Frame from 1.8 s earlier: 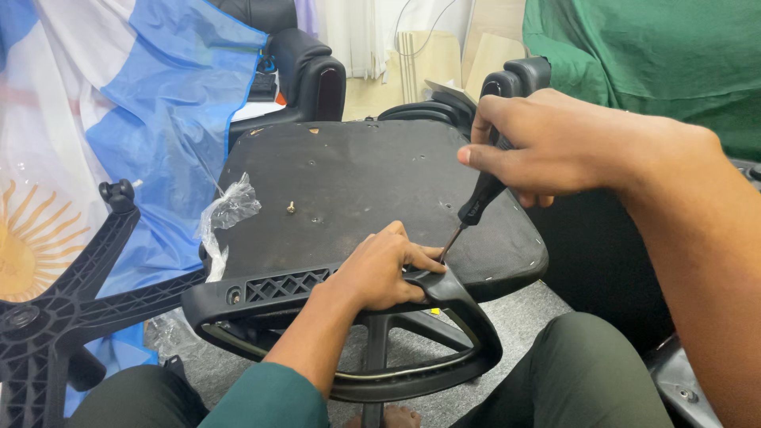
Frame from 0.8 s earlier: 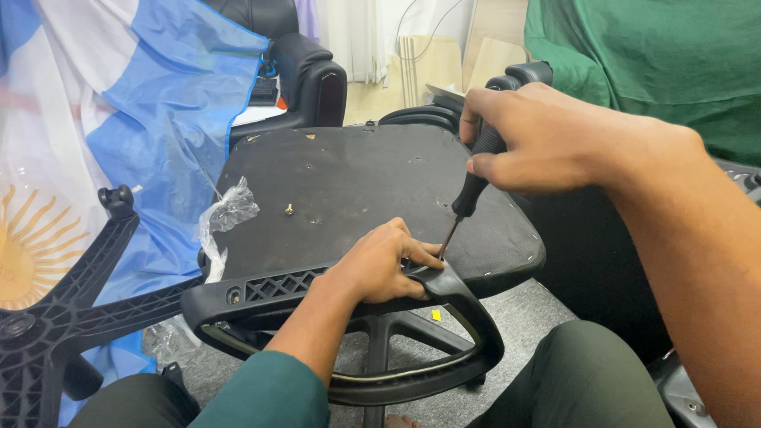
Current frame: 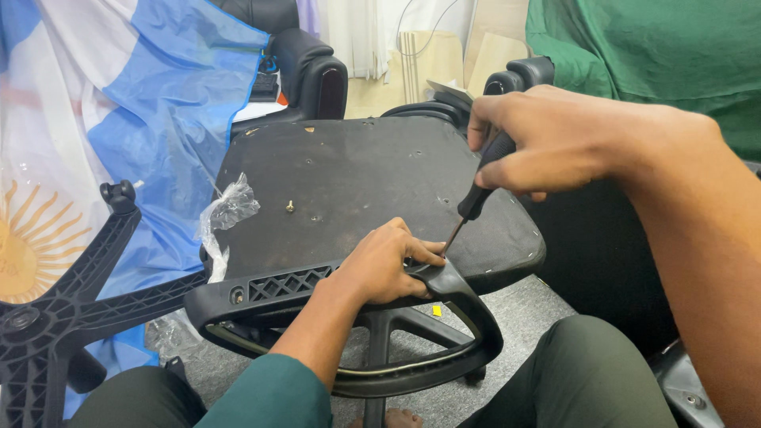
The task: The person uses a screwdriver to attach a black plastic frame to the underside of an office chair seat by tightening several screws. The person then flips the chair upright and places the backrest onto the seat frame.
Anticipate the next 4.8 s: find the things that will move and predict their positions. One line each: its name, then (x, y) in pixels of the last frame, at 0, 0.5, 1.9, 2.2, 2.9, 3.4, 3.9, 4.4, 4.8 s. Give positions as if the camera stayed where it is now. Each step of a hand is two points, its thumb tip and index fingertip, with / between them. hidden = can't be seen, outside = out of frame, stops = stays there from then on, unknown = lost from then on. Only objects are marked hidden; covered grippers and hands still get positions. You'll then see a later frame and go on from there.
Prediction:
right hand: (477, 178)/(474, 147) (470, 162)/(494, 155) (472, 148)/(495, 144) (475, 151)/(494, 142) (460, 162)/(467, 140) (468, 169)/(467, 117) (474, 163)/(494, 132) (471, 154)/(495, 144) (472, 172)/(480, 129)

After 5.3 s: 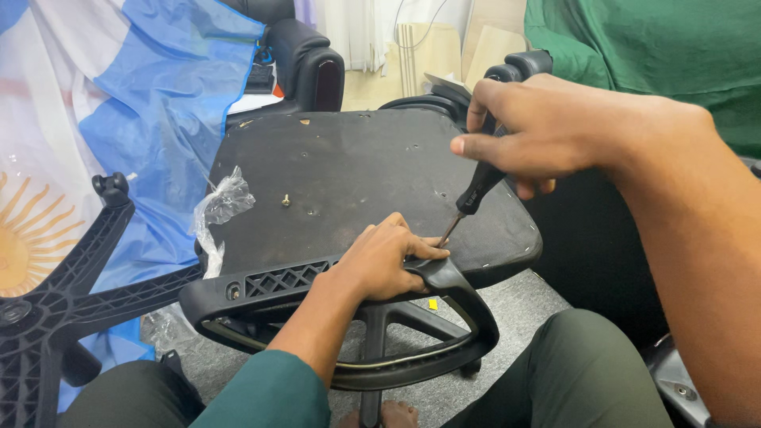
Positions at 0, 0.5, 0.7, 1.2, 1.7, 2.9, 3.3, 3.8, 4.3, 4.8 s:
right hand: (470, 146)/(493, 134) (469, 144)/(492, 135) (471, 167)/(472, 134) (466, 159)/(469, 132) (484, 147)/(504, 138) (476, 167)/(480, 137) (474, 154)/(483, 134) (466, 157)/(467, 125) (475, 163)/(475, 130) (487, 144)/(509, 143)

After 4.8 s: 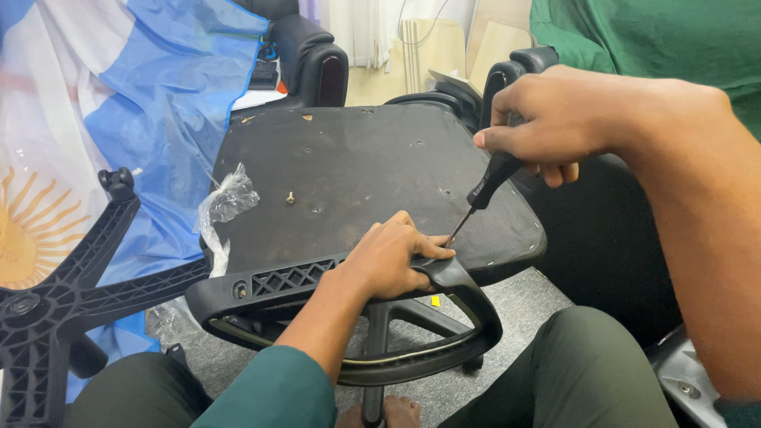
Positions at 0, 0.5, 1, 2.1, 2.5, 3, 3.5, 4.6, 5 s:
black-handled screwdriver: (487, 185) (480, 185) (482, 186) (476, 184) (475, 185) (479, 184) (477, 187) (384, 209) (383, 210)
left hand: (425, 290)/(453, 252) (426, 289)/(455, 252) (424, 290)/(452, 254) (427, 287)/(439, 252) (427, 288)/(437, 250) (427, 287)/(428, 241) (427, 288)/(427, 236) (293, 208)/(289, 190) (292, 205)/(289, 199)
right hand: (496, 140)/(518, 140) (481, 137)/(497, 134) (477, 158)/(473, 130) (473, 164)/(470, 125) (478, 148)/(503, 137) (480, 148)/(501, 140) (471, 151)/(494, 145) (407, 224)/(419, 205) (404, 230)/(413, 208)

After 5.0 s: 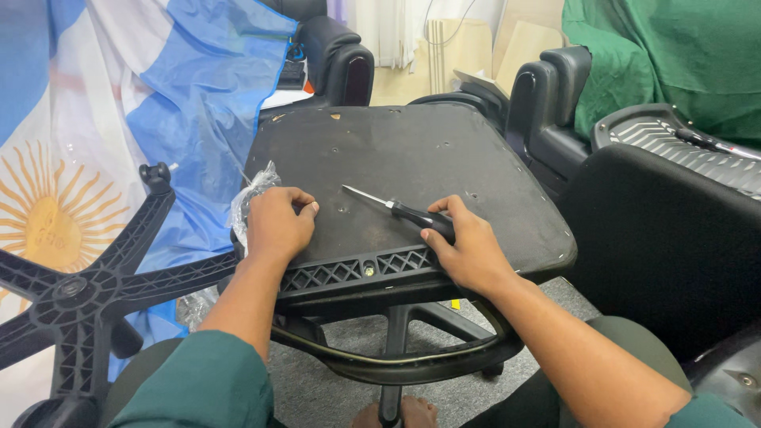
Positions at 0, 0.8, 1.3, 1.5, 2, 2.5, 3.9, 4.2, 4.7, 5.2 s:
black-handled screwdriver: (404, 212) (394, 214) (392, 214) (392, 215) (393, 213) (386, 203) (326, 253) (328, 250) (341, 232) (332, 245)
black plastic armrest frame: (375, 308) (377, 315) (375, 314) (376, 315) (377, 314) (376, 316) (392, 326) (393, 325) stops
small brass screw: hidden hidden (256, 290) (257, 292) (258, 293) (247, 323) (247, 323) (254, 334) (261, 332) (270, 328)
left hand: (314, 206)/(312, 201) (260, 277)/(258, 267) (259, 287)/(256, 286) (260, 285)/(261, 285) (266, 286)/(260, 263) (278, 315)/(261, 264) (304, 333)/(288, 308) (291, 318)/(292, 303) (292, 316)/(290, 308) (295, 312)/(294, 305)
right hand: (425, 231)/(433, 209) (419, 240)/(407, 222) (417, 238)/(405, 222) (417, 239)/(404, 222) (418, 240)/(406, 221) (411, 208)/(413, 191) (328, 216)/(347, 200) (332, 218)/(349, 200) (351, 191)/(370, 178) (339, 208)/(355, 193)

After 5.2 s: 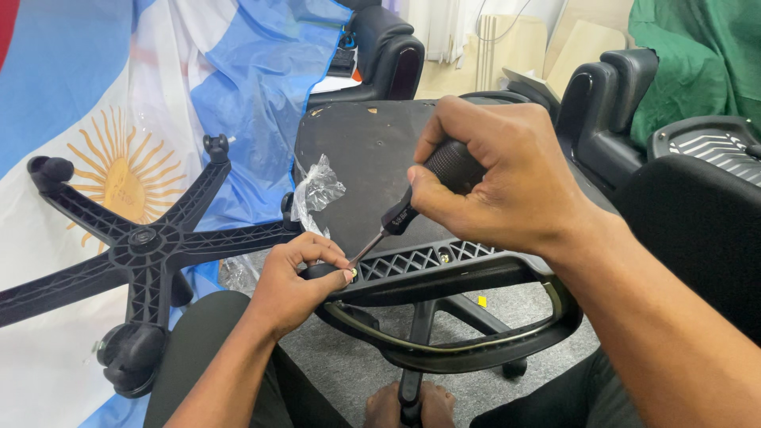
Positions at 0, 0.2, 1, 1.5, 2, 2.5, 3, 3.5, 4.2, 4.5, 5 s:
black-handled screwdriver: (408, 208) (399, 212) (381, 215) (374, 211) (366, 216) (359, 213) (359, 210) (350, 209) (356, 204) (357, 208) (355, 211)
small brass screw: (353, 272) (352, 275) (351, 278) (347, 279) (332, 278) (323, 278) (337, 275) (341, 272) stops
left hand: (348, 278)/(347, 272) (346, 280)/(346, 272) (347, 282)/(350, 272) (344, 287)/(348, 275) (361, 313)/(346, 276) (361, 312)/(349, 275) (361, 282)/(351, 271) stops
right hand: (418, 175)/(434, 162) (398, 182)/(419, 169) (372, 187)/(398, 164) (381, 191)/(379, 152) (358, 188)/(380, 164) (348, 170)/(395, 172) (335, 169)/(377, 157) (323, 170)/(324, 133) (328, 166)/(356, 140) (332, 186)/(331, 140) (318, 177)/(337, 143)

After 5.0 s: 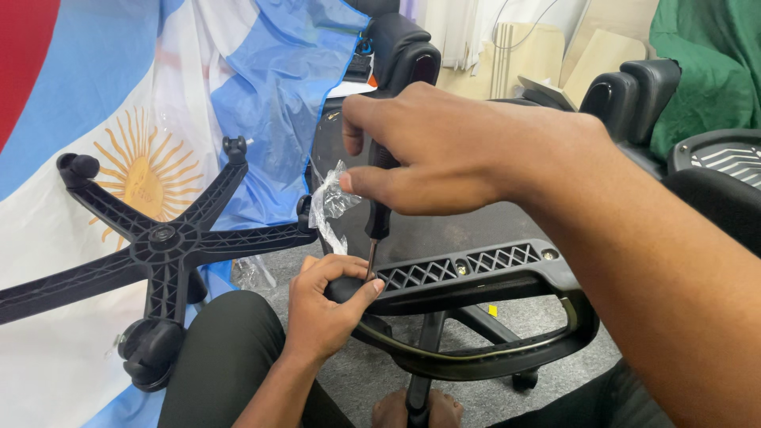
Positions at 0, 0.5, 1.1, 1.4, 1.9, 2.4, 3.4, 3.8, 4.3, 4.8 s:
black-handled screwdriver: (379, 216) (388, 213) (384, 214) (386, 212) (390, 214) (374, 215) (379, 197) (363, 205) (378, 205) (395, 202)
left hand: (379, 286)/(371, 280) (379, 285)/(370, 276) (378, 285)/(371, 279) (377, 287)/(372, 279) (377, 286)/(372, 280) (381, 287)/(374, 280) (390, 307)/(374, 278) (395, 305)/(377, 272) stops
right hand: (345, 182)/(364, 148) (370, 168)/(411, 162) (352, 172)/(387, 149) (352, 174)/(378, 133) (390, 171)/(414, 160) (332, 204)/(345, 172) (324, 128)/(357, 194) (289, 164)/(346, 201) (307, 171)/(360, 202) (357, 137)/(382, 167)

